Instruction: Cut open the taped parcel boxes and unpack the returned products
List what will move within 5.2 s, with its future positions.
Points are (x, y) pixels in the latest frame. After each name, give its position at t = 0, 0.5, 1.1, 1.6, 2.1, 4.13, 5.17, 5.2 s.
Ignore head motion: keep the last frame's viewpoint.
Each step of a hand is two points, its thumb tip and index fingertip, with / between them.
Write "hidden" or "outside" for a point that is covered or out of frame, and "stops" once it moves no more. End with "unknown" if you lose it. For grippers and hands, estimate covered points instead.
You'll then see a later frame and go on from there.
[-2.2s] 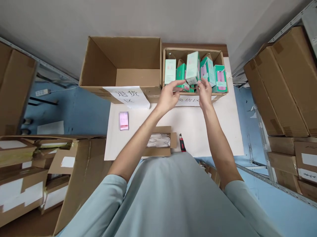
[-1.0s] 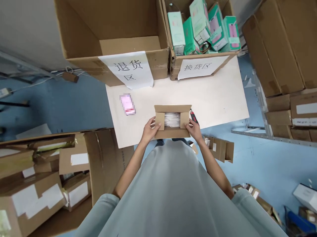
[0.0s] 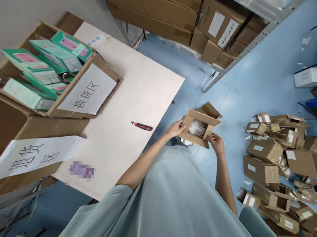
small open cardboard box with white padding: (198, 128) (193, 120) (193, 120) hidden hidden hidden hidden hidden
left hand: (187, 127)/(186, 122) (173, 123)/(175, 118) (130, 164)/(127, 158) outside/(95, 236) outside outside outside outside
right hand: (208, 134)/(208, 134) (198, 123)/(198, 123) (146, 125)/(149, 122) (93, 195)/(99, 181) outside outside outside outside

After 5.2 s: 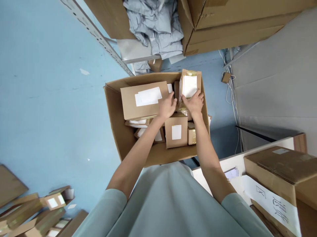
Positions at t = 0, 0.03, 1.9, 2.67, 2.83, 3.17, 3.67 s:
long taped parcel with overlapping white labels: (145, 101) (145, 101) (145, 101) (145, 101) (144, 101) (154, 100) (155, 99)
tall taped parcel with a large white label: (190, 88) (190, 88) (182, 91) (190, 89) stops
left hand: (178, 98)/(176, 93) (180, 99)/(179, 93) (176, 108)/(172, 96) (130, 124)/(124, 123) (125, 115)/(120, 114) (138, 115)/(134, 111) (141, 115)/(139, 112)
right hand: (182, 92)/(195, 88) (183, 92)/(196, 88) (194, 108)/(189, 105) (175, 115)/(175, 110) (166, 109)/(168, 106) unknown

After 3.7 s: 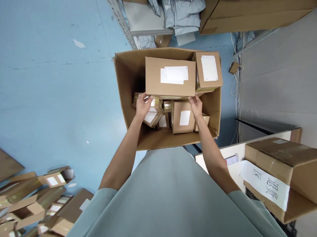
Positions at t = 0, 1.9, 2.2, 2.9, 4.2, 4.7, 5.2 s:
long taped parcel with overlapping white labels: (170, 78) (179, 119) (216, 138) (237, 200) (226, 196) stops
taped parcel with a small white label: (183, 118) (183, 118) (183, 118) (183, 118) (183, 118) (183, 117) (177, 111)
left hand: (153, 95)/(149, 92) (147, 107)/(151, 113) (189, 140)/(185, 132) (231, 212)/(222, 180) (184, 148)/(179, 146) (176, 103)/(173, 105) (171, 109)/(170, 115)
right hand: (190, 95)/(188, 92) (207, 110)/(203, 120) (256, 162)/(244, 153) (259, 219)/(256, 211) (208, 142)/(207, 136) (194, 106)/(196, 104) (195, 112)/(193, 111)

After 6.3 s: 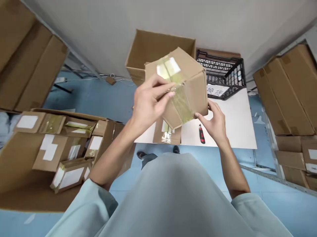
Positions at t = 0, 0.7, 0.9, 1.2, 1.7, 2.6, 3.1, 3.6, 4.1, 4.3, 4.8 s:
taped parcel with a small white label: (177, 88) (193, 121) (196, 124) (193, 123) stops
long parcel with two staggered white labels: (55, 151) (55, 151) (55, 151) (55, 151) (55, 151) (55, 151) (56, 154) (58, 154) outside outside (39, 82)
left hand: (174, 92)/(177, 85) (193, 138)/(196, 141) (189, 142)/(192, 143) (155, 143)/(159, 139) (64, 172)/(71, 165) (45, 174)/(45, 174) (55, 162)/(48, 171) (57, 162)/(49, 172) outside outside outside
right hand: (195, 114)/(202, 99) (200, 140)/(202, 138) (202, 134)/(205, 122) (171, 130)/(171, 121) (73, 153)/(79, 146) (48, 156)/(61, 150) (56, 151)/(58, 143) unknown

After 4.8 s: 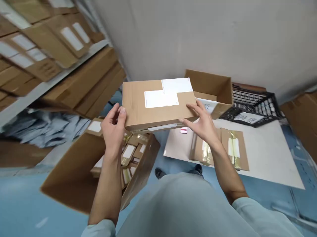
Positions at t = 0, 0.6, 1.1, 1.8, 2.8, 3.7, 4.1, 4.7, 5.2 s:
long taped parcel with overlapping white labels: (203, 149) (203, 149) (203, 149) (202, 142) hidden (206, 146) (205, 149) (205, 147) (211, 149)
taped parcel with a small white label: (234, 149) (234, 149) (234, 149) (231, 144) (254, 135) (252, 135) stops
long parcel with two staggered white labels: (159, 103) (285, 139) (258, 145) (257, 145) (281, 138) stops
left hand: (126, 108)/(120, 102) (281, 122)/(278, 114) (261, 139)/(260, 131) (214, 142)/(203, 139) unknown
right hand: (179, 117)/(184, 106) (312, 155)/(306, 152) (278, 159)/(269, 167) (264, 149)/(261, 148) (249, 124)/(248, 117) (229, 145)/(226, 144) (228, 162)/(226, 159) (222, 162)/(221, 158) (230, 153)/(227, 153)

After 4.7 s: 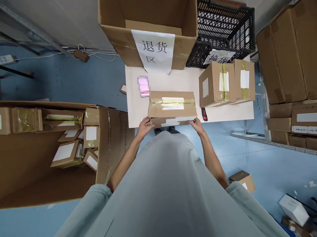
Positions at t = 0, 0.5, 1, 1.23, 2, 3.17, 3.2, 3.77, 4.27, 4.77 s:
long taped parcel with overlapping white labels: (172, 109) (179, 108) (179, 109) (179, 108) (181, 109) (178, 104) (177, 104) (177, 103) (188, 100) (185, 101)
left hand: (155, 124)/(155, 118) (164, 110)/(162, 113) (165, 125)/(161, 121) (167, 124)/(163, 122) (164, 112)/(161, 114) (161, 107)/(158, 106) (161, 107)/(158, 106) (159, 109)/(155, 108) (186, 117)/(180, 109) (175, 112)/(170, 109)
right hand: (187, 120)/(187, 116) (194, 109)/(193, 110) (196, 122)/(194, 119) (195, 122)/(193, 120) (199, 107)/(199, 109) (196, 103)/(193, 106) (196, 102)/(193, 106) (195, 109)/(196, 107) (209, 109)/(204, 113) (205, 108)/(201, 113)

